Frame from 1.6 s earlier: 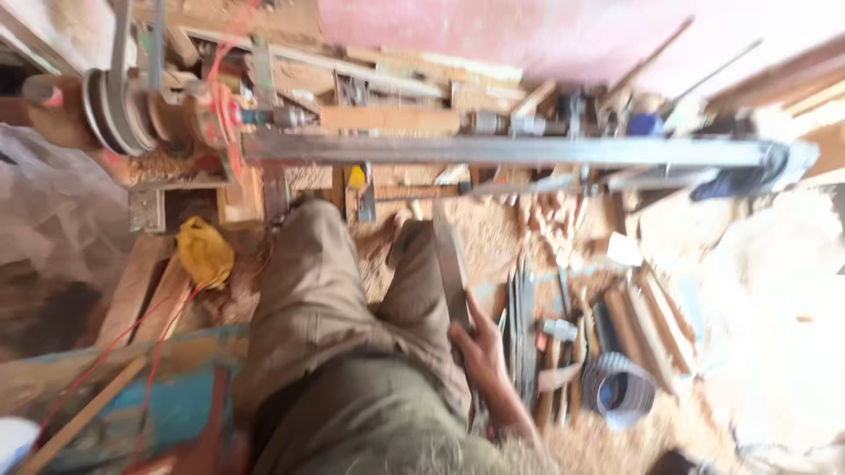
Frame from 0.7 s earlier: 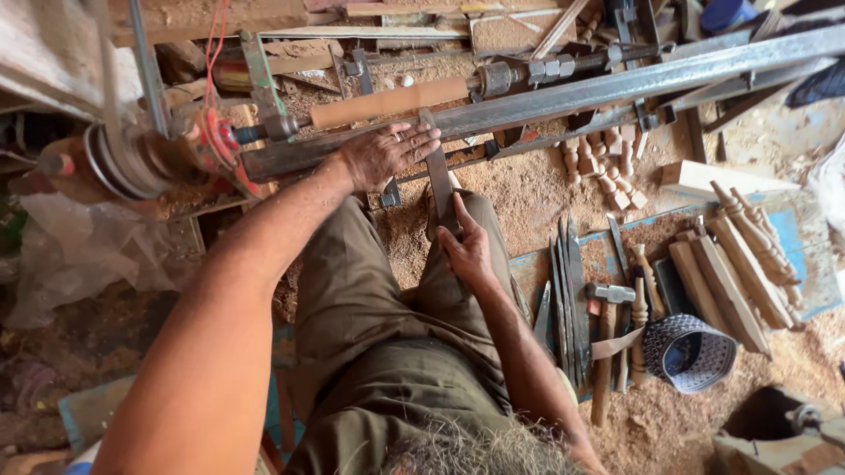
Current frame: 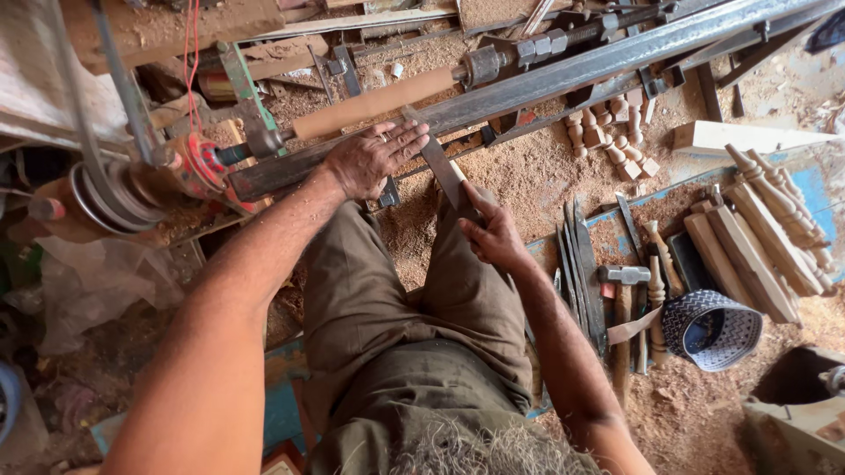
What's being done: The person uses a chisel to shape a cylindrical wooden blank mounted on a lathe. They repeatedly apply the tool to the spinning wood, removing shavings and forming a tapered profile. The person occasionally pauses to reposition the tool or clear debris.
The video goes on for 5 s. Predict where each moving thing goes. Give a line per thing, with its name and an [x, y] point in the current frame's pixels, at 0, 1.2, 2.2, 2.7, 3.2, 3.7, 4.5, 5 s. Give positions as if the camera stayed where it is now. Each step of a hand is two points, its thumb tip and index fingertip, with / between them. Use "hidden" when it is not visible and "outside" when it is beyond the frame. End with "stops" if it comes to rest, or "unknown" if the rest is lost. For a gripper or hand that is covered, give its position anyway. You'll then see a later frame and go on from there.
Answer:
flat steel chisel: [446, 178] [459, 172] [436, 180] [433, 179] [436, 180] [430, 184] [434, 179] [410, 188]
left hand: [377, 175]/[423, 137] [408, 146]/[454, 110] [389, 170]/[435, 131] [377, 171]/[420, 132] [391, 175]/[435, 121] [393, 178]/[437, 122] [380, 193]/[400, 132] [368, 180]/[398, 129]
right hand: [460, 224]/[466, 181] [456, 212]/[476, 175] [440, 225]/[454, 186] [446, 222]/[452, 180] [436, 223]/[453, 185] [424, 224]/[443, 184] [452, 214]/[450, 173] [417, 232]/[430, 191]

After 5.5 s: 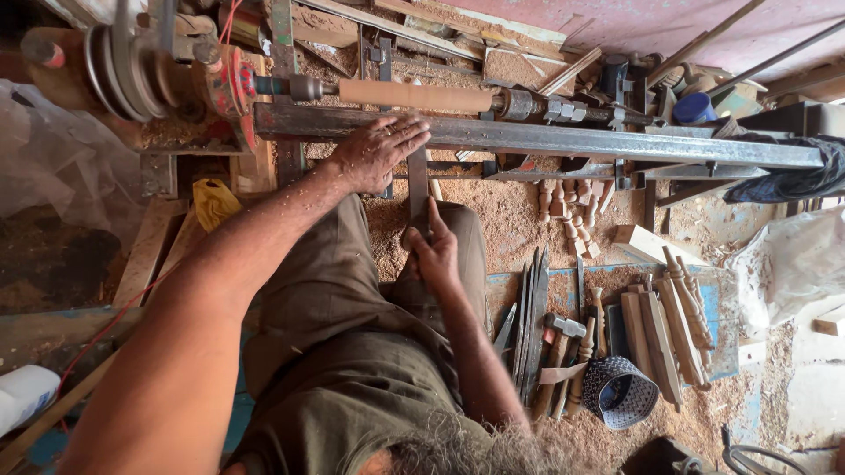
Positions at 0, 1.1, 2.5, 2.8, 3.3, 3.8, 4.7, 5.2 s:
flat steel chisel: [419, 190] [405, 188] [374, 191] [452, 208] [396, 205] [378, 206] [402, 201] [362, 206]
left hand: [389, 159]/[431, 128] [358, 165]/[393, 124] [349, 163]/[375, 126] [438, 219]/[433, 187] [411, 237]/[402, 226] [335, 148]/[383, 147] [350, 140]/[382, 138] [343, 135]/[377, 142]
right hand: [410, 232]/[433, 199] [410, 227]/[420, 187] [371, 232]/[391, 191] [493, 230]/[497, 216] [401, 282]/[417, 244] [367, 268]/[396, 234] [415, 260]/[428, 220] [343, 273]/[374, 239]

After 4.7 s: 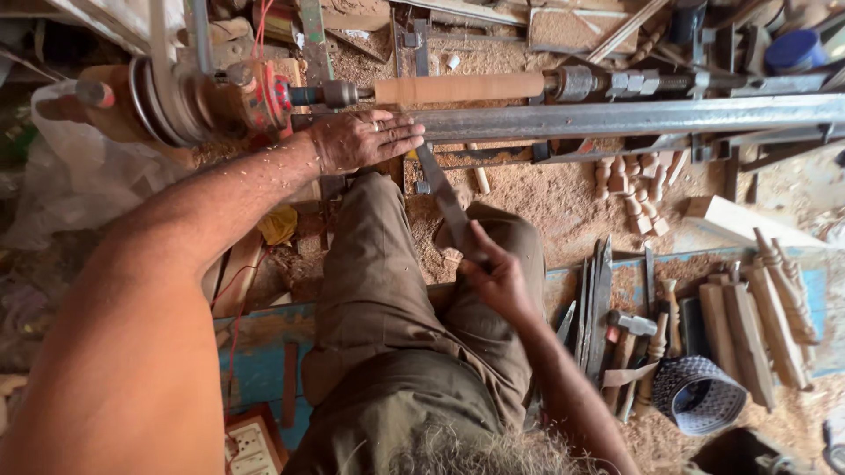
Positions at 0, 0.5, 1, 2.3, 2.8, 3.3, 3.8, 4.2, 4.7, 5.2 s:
flat steel chisel: [446, 201] [405, 209] [423, 207] [407, 212] [433, 201] [420, 201] [405, 207] [435, 205] [454, 203] [470, 190]
left hand: [388, 140]/[422, 134] [381, 134]/[416, 139] [381, 145]/[415, 138] [365, 131]/[402, 136] [368, 132]/[403, 130] [371, 137]/[403, 133] [389, 140]/[418, 136] [403, 138]/[442, 133] [404, 141]/[439, 132] [402, 141]/[434, 128]
right hand: [464, 262]/[475, 219] [390, 281]/[420, 242] [427, 275]/[446, 233] [401, 281]/[425, 238] [455, 262]/[462, 219] [437, 271]/[448, 228] [391, 279]/[419, 241] [429, 276]/[453, 238] [464, 271]/[477, 227] [500, 251]/[499, 208]

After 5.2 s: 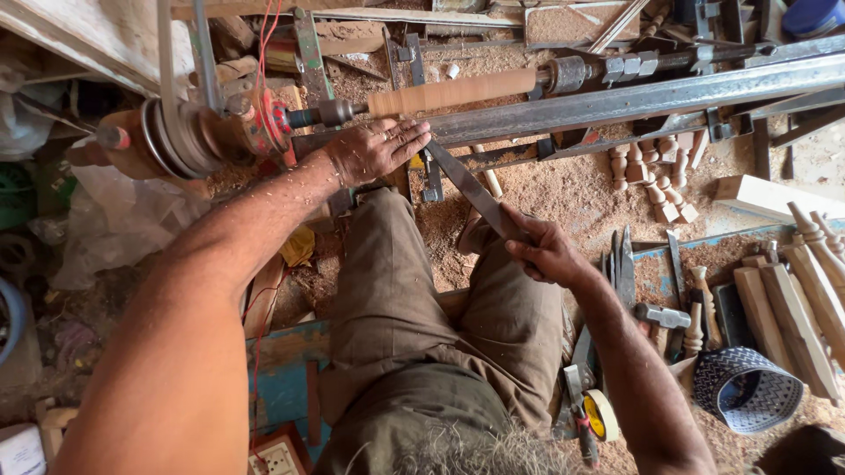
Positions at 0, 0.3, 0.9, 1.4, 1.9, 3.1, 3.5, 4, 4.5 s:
flat steel chisel: [471, 190] [450, 200] [425, 211] [455, 202] [442, 209] [485, 190] [483, 187] [437, 209] [472, 204]
left hand: [400, 149]/[429, 133] [396, 149]/[424, 138] [394, 150]/[422, 140] [396, 146]/[423, 135] [410, 146]/[448, 137] [416, 144]/[449, 130] [412, 142]/[443, 131] [416, 145]/[444, 133] [431, 140]/[465, 130]
right hand: [507, 247]/[503, 205] [476, 271]/[484, 227] [422, 285]/[444, 243] [483, 264]/[488, 220] [433, 277]/[456, 238] [520, 250]/[516, 208] [524, 247]/[514, 207] [428, 283]/[450, 244] [476, 272]/[492, 231]

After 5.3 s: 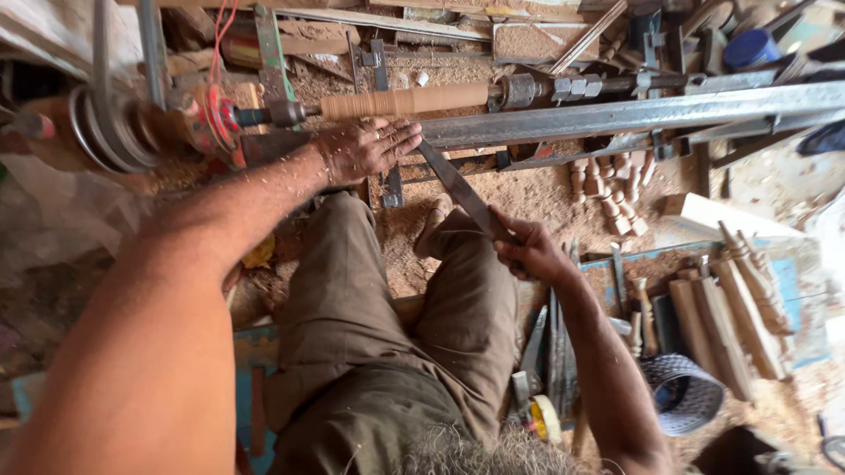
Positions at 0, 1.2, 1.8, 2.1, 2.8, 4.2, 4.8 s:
flat steel chisel: [462, 194] [429, 209] [453, 205] [465, 198] [446, 206] [458, 201] [397, 210]
left hand: [388, 145]/[418, 133] [403, 142]/[441, 132] [404, 144]/[437, 136] [399, 131]/[438, 127] [392, 135]/[428, 128] [376, 149]/[419, 137] [369, 149]/[408, 135]
right hand: [498, 246]/[492, 207] [419, 274]/[443, 238] [468, 269]/[481, 230] [491, 256]/[494, 219] [456, 274]/[472, 237] [484, 254]/[479, 216] [380, 278]/[407, 244]

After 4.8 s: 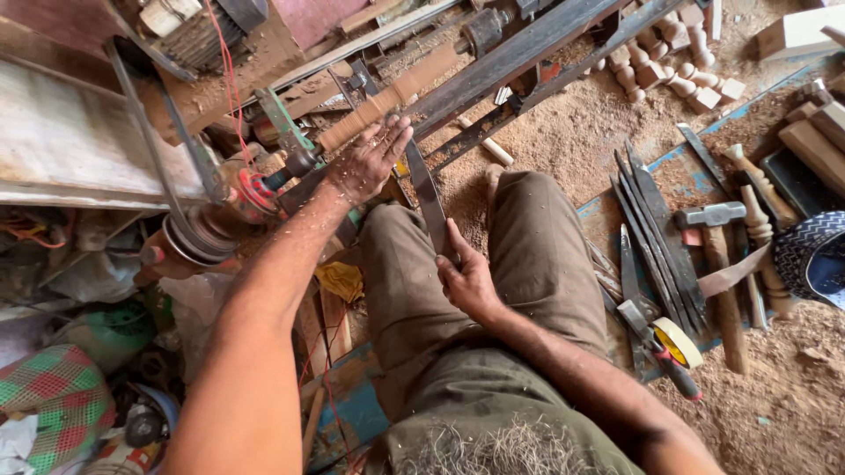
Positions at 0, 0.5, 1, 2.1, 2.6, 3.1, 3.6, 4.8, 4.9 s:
flat steel chisel: [428, 197] [452, 186] [458, 168] [448, 186] [456, 168] [429, 202] [441, 188] [417, 211] [418, 210]
left hand: [382, 156]/[406, 126] [372, 161]/[401, 132] [372, 163]/[395, 131] [390, 166]/[404, 138] [383, 150]/[404, 132] [385, 157]/[402, 135] [384, 155]/[402, 129] [385, 154]/[391, 139] [383, 152]/[394, 134]
right hand: [439, 263]/[451, 222] [490, 237]/[483, 193] [511, 205]/[491, 166] [480, 239]/[476, 197] [513, 209]/[501, 171] [445, 264]/[453, 220] [473, 246]/[474, 202] [429, 273]/[440, 230] [431, 271]/[441, 228]

